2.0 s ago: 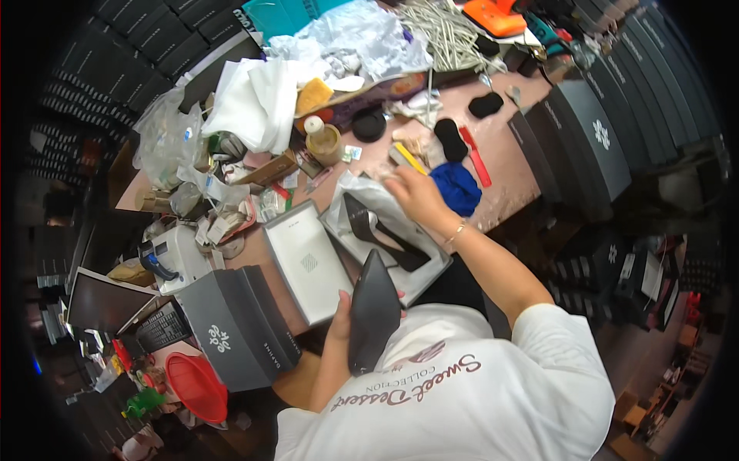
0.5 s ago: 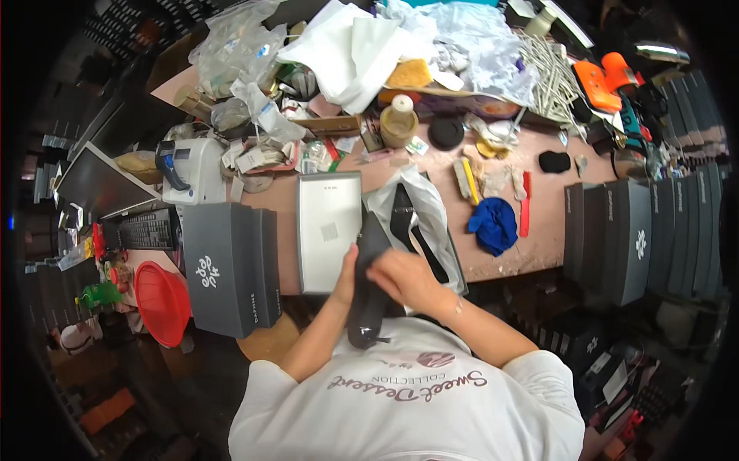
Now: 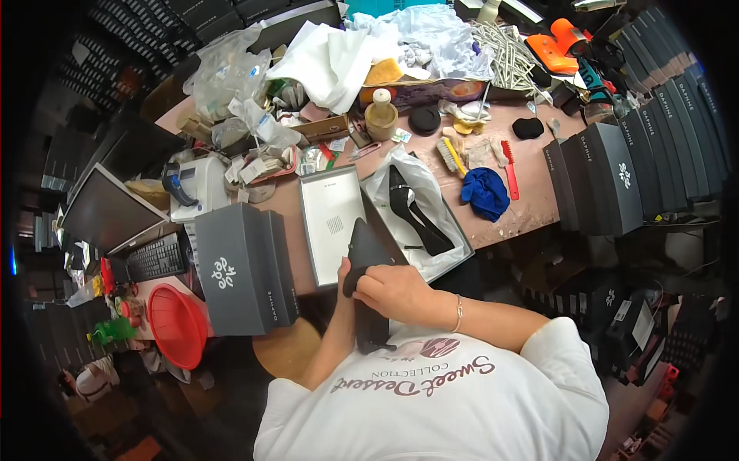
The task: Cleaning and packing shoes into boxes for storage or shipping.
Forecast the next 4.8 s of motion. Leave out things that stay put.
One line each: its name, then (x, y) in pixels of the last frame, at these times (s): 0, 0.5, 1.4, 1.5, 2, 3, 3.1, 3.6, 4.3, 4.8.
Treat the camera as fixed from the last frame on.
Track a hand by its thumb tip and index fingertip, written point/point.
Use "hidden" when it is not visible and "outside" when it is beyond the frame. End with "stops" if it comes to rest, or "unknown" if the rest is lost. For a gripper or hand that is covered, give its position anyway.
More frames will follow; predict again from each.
black high-heeled shoe: (368, 271) (339, 294) (321, 260) (322, 257) (346, 207) stops
black high-heeled shoe: (416, 213) (416, 213) (416, 213) (416, 213) (416, 213) (414, 193) (418, 191) (389, 237) (386, 247) (384, 275)
black oval polishing sponge: (354, 280) (353, 338) (353, 284) (359, 296) (387, 225) (430, 218) (447, 212) (456, 205) (397, 149) (367, 209)
left hand: (336, 254)/(375, 250) (301, 281)/(343, 262) (313, 259)/(341, 257) (316, 261)/(348, 260) (367, 257)/(340, 226) (337, 238)/(326, 225) (347, 219)/(351, 205) (367, 197)/(404, 199) (357, 213)/(389, 211) (352, 239)/(377, 230)
right hand: (361, 271)/(371, 266) (366, 333)/(352, 330) (385, 298)/(367, 291) (387, 299)/(376, 294) (395, 247)/(395, 224) (431, 228)/(432, 214) (446, 225)/(438, 212) (468, 198)/(456, 197) (414, 173)/(407, 160) (370, 237)/(374, 230)

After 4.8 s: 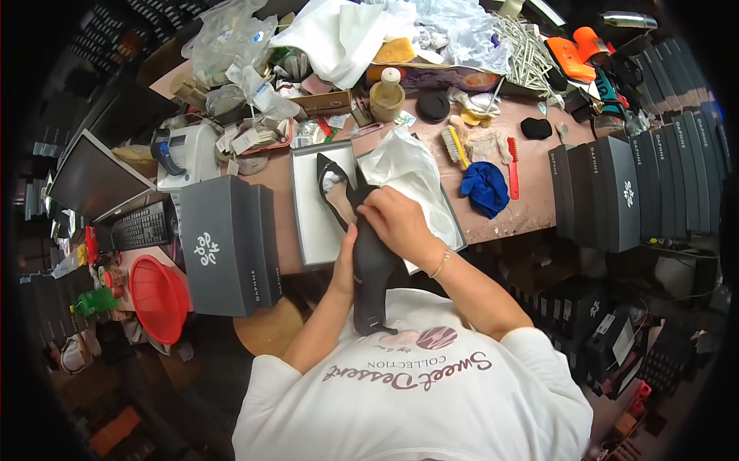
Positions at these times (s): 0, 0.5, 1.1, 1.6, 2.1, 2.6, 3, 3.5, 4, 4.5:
black high-heeled shoe: (373, 265) (332, 268) (312, 248) (305, 239) (344, 200) (390, 187) (341, 210) (487, 200) (457, 216) (470, 258)
black oval polishing sponge: (363, 197) (356, 315) (340, 281) (376, 262) (450, 168) (441, 154) stops
white translucent shoe bag: (410, 173) (410, 173) (410, 173) (410, 173) (410, 173) (410, 173) (410, 173) (396, 176) (438, 101) (442, 200)
left hand: (342, 224)/(370, 216) (299, 265)/(353, 252) (294, 246)/(329, 243) (286, 250)/(334, 240) (331, 216)/(340, 199) (370, 226)/(361, 192) (352, 236)/(351, 215) (354, 135)/(352, 132) (387, 130)/(395, 118) (392, 193)/(399, 184)
right hand: (362, 225)/(367, 219) (364, 316)/(352, 316) (360, 298)/(343, 290) (388, 280)/(368, 268) (443, 191)/(454, 160) (402, 234)/(417, 185) (372, 279)/(369, 227) (483, 249)/(476, 225) (511, 289)/(464, 239) (505, 277)/(478, 258)

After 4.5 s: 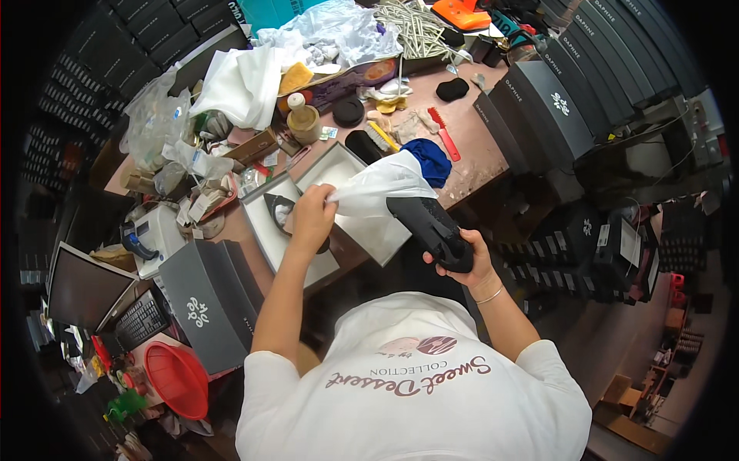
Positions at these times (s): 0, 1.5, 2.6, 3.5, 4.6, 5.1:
black high-heeled shoe: (425, 225) (412, 200) hidden hidden hidden hidden
white translucent shoe bag: (381, 187) (415, 200) (424, 131) stops
white translucent shoe bag: (375, 234) (375, 234) (380, 225) (305, 242) (305, 259) (289, 302)
left hand: (334, 200)/(337, 189) (404, 265)/(425, 252) (363, 233)/(362, 216) (277, 260)/(297, 246) (291, 295)/(278, 284) (248, 316)/(244, 304)
right hand: (465, 227)/(433, 222) (425, 226)/(415, 209) (408, 224)/(405, 217) (327, 268)/(310, 255) (326, 258)/(312, 252) (323, 257)/(313, 230)

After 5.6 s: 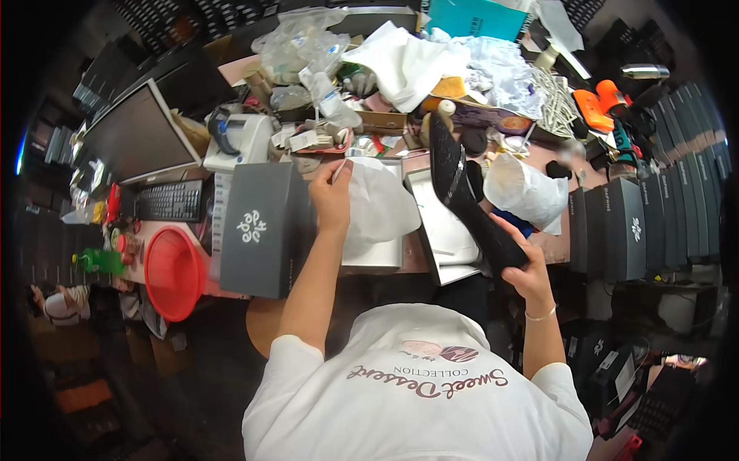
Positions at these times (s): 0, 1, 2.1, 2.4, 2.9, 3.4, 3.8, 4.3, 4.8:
black high-heeled shoe: (471, 205) (438, 245) (429, 211) (315, 183) (492, 262) (463, 218) hidden hidden hidden
white translucent shoe bag: (376, 205) (412, 212) (430, 228) (336, 201) (480, 270) (452, 225) (436, 260) stops
white paper sheet: (450, 236) (450, 236) (450, 236) (450, 236) (450, 236) (435, 156) (455, 203) (444, 207) (452, 210)
left hand: (345, 167)/(343, 165) (386, 218)/(394, 203) (394, 269)/(396, 248) (340, 231)/(308, 216) (455, 280)/(465, 246) (425, 160)/(423, 148) (459, 246)/(466, 232) (448, 224)/(446, 218) (450, 226)/(448, 215)
right hand: (503, 273)/(491, 247) (487, 253)/(461, 253) (400, 260)/(400, 232) (413, 276)/(402, 257) (492, 278)/(473, 271) (459, 255)/(458, 236) (471, 235)/(463, 227) (455, 255)/(451, 240) (507, 186)/(524, 161)

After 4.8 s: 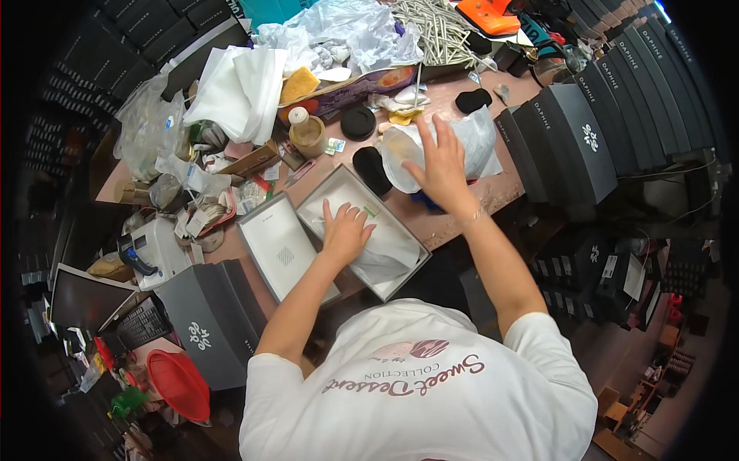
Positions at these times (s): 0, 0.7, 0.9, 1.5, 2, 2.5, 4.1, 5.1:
black high-heeled shoe: hidden (424, 195) (447, 235) (363, 209) (368, 230) (362, 212) (305, 279) (327, 292)
white translucent shoe bag: (445, 150) (425, 199) (438, 249) (367, 206) (365, 219) (372, 210) (322, 275) (373, 277)
left hand: (373, 229)/(367, 217) (389, 182)/(421, 185) (406, 257)/(411, 218) (368, 220)/(352, 204) (331, 239)/(331, 228) (326, 250)/(351, 227) (314, 310)/(314, 308) (294, 301)/(314, 280)
right hand: (412, 163)/(419, 127) (446, 278)/(419, 278) (422, 332)/(408, 328) (388, 238)/(393, 199) (389, 227)/(385, 197) (381, 257)/(377, 235) (326, 290)/(322, 288) (352, 299)/(338, 287)

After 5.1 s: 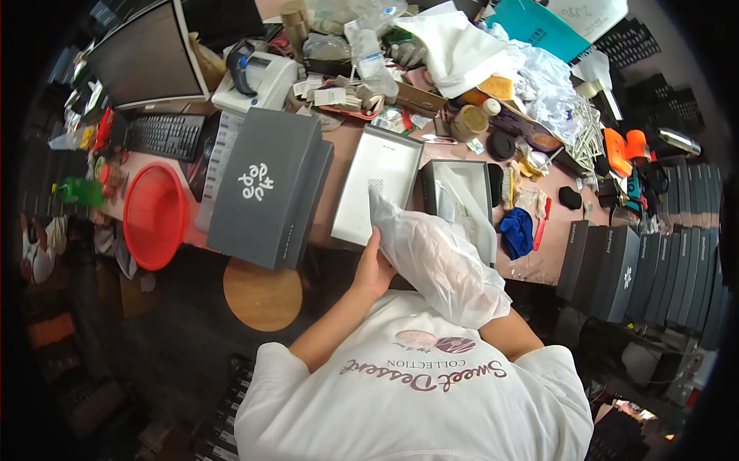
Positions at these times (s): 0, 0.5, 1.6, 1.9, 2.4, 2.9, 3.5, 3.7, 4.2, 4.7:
black high-heeled shoe: (410, 242) (415, 243) (409, 235) (410, 235) (399, 214) (368, 199) (351, 206) (430, 240) (530, 251) (453, 213)
white translucent shoe bag: (436, 259) (442, 262) (434, 256) (436, 256) (428, 267) (382, 220) (361, 238) (433, 242) (528, 251) (454, 210)
left hand: (374, 228)/(394, 226) (381, 229)/(412, 228) (402, 244)/(411, 237) (404, 248)/(409, 237) (386, 196)/(400, 192) (354, 175)/(365, 171) (357, 244)/(353, 225) (380, 243)/(389, 186) (498, 233)/(495, 221) (433, 230)/(438, 217)
right hand: (432, 262)/(427, 244) (440, 269)/(437, 244) (420, 260)/(425, 228) (417, 259)/(424, 226) (431, 330)/(431, 303) (404, 271)/(404, 235) (410, 294)/(396, 293) (495, 246)/(458, 235) (537, 262)/(527, 249) (466, 221)/(474, 202)

